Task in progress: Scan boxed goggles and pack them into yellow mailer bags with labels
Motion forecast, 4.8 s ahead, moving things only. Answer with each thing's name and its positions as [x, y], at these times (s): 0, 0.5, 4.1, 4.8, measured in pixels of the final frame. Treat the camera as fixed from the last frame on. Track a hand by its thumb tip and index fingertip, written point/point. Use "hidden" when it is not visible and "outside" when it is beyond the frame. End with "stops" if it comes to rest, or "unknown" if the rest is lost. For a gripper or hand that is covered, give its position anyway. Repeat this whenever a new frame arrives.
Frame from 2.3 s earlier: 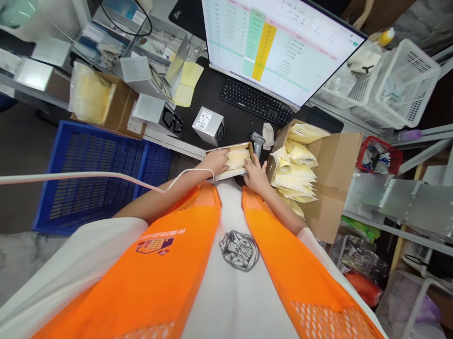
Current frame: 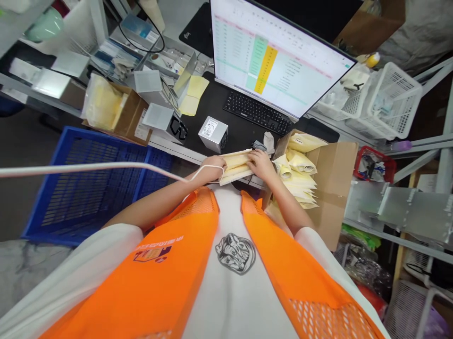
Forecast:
left hand: [226, 165]/[223, 168] [227, 164]/[226, 165] [218, 160]/[225, 161] [218, 157]/[227, 157]
right hand: [248, 162]/[245, 157] [234, 173]/[233, 166] unknown

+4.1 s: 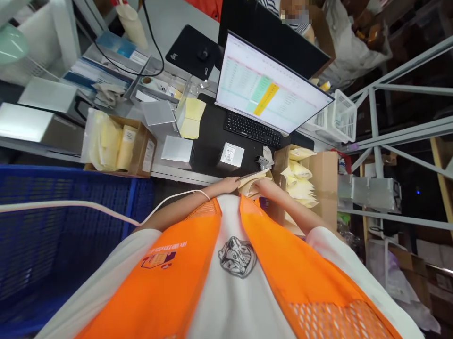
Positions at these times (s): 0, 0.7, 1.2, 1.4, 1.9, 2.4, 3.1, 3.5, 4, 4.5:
small cardboard box of yellow label sheets: [253, 183] [255, 184] [254, 184] [254, 183] [248, 170] stops
white printed label: hidden [272, 190] [258, 190] [257, 187] [254, 176] [242, 171] [183, 174] [169, 176] [173, 170] [158, 167]
left hand: [240, 181]/[242, 179] [240, 177]/[243, 176] [240, 178]/[242, 178] [238, 177]/[243, 177] [231, 180]/[232, 174] [237, 181]/[234, 178] [171, 171]/[175, 175] [157, 172]/[160, 174] [167, 174]/[169, 177] [153, 167]/[159, 171]

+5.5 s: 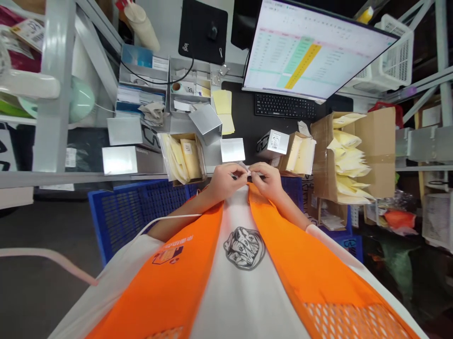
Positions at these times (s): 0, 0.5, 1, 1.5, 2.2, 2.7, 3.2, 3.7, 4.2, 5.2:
white printed label: [248, 171] [234, 176] [228, 167] [241, 173] [230, 151] [227, 150] stops
left hand: [245, 174]/[246, 178] [233, 175]/[232, 176] [215, 157]/[217, 163] [216, 168]/[215, 167] [227, 161]/[228, 163] [225, 158]/[226, 162] [225, 157]/[227, 163] [225, 158]/[227, 163] [219, 159]/[222, 161] [220, 136]/[219, 139]
right hand: [252, 172]/[247, 175] [238, 173]/[233, 173] [242, 176]/[241, 178] [251, 169]/[251, 170] [234, 144]/[231, 141] [229, 139]/[226, 138] [229, 139]/[225, 137] [226, 139]/[225, 127] [232, 162]/[221, 155] [226, 137]/[227, 141]

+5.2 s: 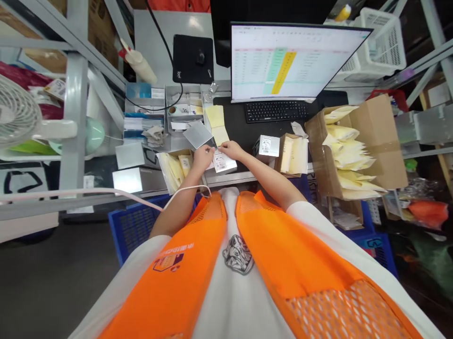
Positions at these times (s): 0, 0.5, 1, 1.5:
white label backing paper: hidden [248, 166] [301, 185] [360, 188]
left hand: [213, 148]/[212, 151] [245, 160]/[250, 154] [301, 185]/[303, 181] [356, 186]/[355, 183]
right hand: [219, 148]/[221, 152] [248, 171]/[249, 174] [308, 184]/[297, 188] [373, 189]/[356, 188]

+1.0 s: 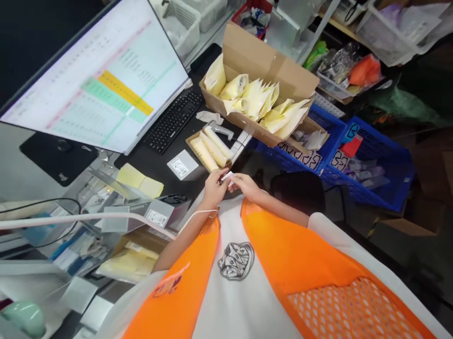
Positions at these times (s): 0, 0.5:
white label backing paper: [228, 177] [275, 130]
left hand: [229, 177]/[229, 170] [271, 131]/[271, 128]
right hand: [228, 175]/[228, 183] [281, 125]/[273, 133]

